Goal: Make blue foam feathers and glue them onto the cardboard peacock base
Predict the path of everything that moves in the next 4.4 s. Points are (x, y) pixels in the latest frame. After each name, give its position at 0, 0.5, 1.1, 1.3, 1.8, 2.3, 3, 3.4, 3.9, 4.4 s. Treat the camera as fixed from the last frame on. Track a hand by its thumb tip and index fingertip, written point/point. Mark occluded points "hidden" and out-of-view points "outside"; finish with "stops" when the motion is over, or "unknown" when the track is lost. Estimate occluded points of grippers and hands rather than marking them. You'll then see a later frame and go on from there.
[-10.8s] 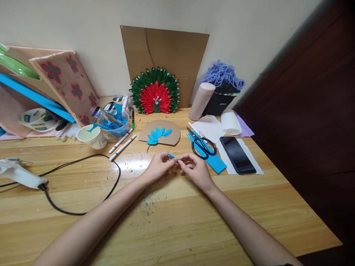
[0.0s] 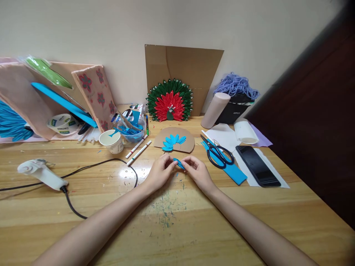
small pleated blue foam feather: (179, 163) (179, 164) (179, 162) (179, 163) (179, 162) (179, 161) (181, 168) (171, 169) (129, 181) (63, 201)
white hot glue gun: (42, 174) (42, 174) (42, 174) (42, 174) (42, 174) (42, 174) (42, 174) (42, 174) (42, 174) (40, 181)
left hand: (177, 162)/(175, 166) (175, 161)/(174, 167) (179, 164)/(176, 168) (178, 163)/(175, 168) (180, 165)/(176, 166) (179, 164)/(176, 163) (178, 167)/(177, 178) (169, 179)/(168, 170) (94, 194)/(99, 193) outside
right hand: (182, 162)/(181, 164) (182, 163)/(181, 162) (183, 162)/(185, 160) (185, 161)/(186, 159) (184, 161)/(185, 160) (185, 164)/(185, 161) (189, 174)/(182, 174) (173, 178)/(170, 175) (98, 193)/(97, 191) (45, 193)/(53, 189)

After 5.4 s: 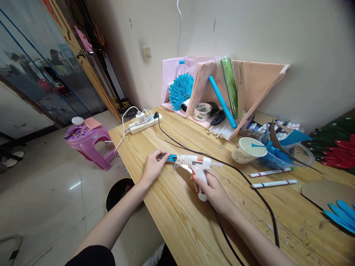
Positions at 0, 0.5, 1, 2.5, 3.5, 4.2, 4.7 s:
small pleated blue foam feather: (172, 158) (172, 158) (171, 157) (171, 158) (173, 159) (172, 157) (283, 170)
white hot glue gun: (198, 166) (198, 166) (200, 165) (199, 168) (200, 169) (205, 147) (192, 138)
left hand: (171, 154)/(170, 155) (171, 155)/(170, 155) (170, 154)/(169, 155) (171, 154)/(169, 154) (171, 155)/(171, 156) (171, 154)/(169, 155) (290, 160)/(274, 160)
right hand: (194, 175)/(196, 185) (194, 174)/(197, 185) (196, 174)/(200, 185) (194, 176)/(198, 187) (193, 177)/(197, 187) (199, 154)/(200, 161) unknown

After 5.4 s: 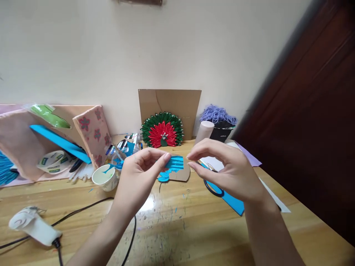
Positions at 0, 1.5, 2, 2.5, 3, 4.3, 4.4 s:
small pleated blue foam feather: (174, 163) (172, 162) (172, 162) (171, 162) (170, 159) stops
right hand: (192, 163)/(190, 162) (184, 167)/(184, 164) (185, 164)/(185, 163) (185, 164)/(183, 165) (184, 163)/(183, 164) (182, 164)/(178, 166) (183, 164)/(179, 166)

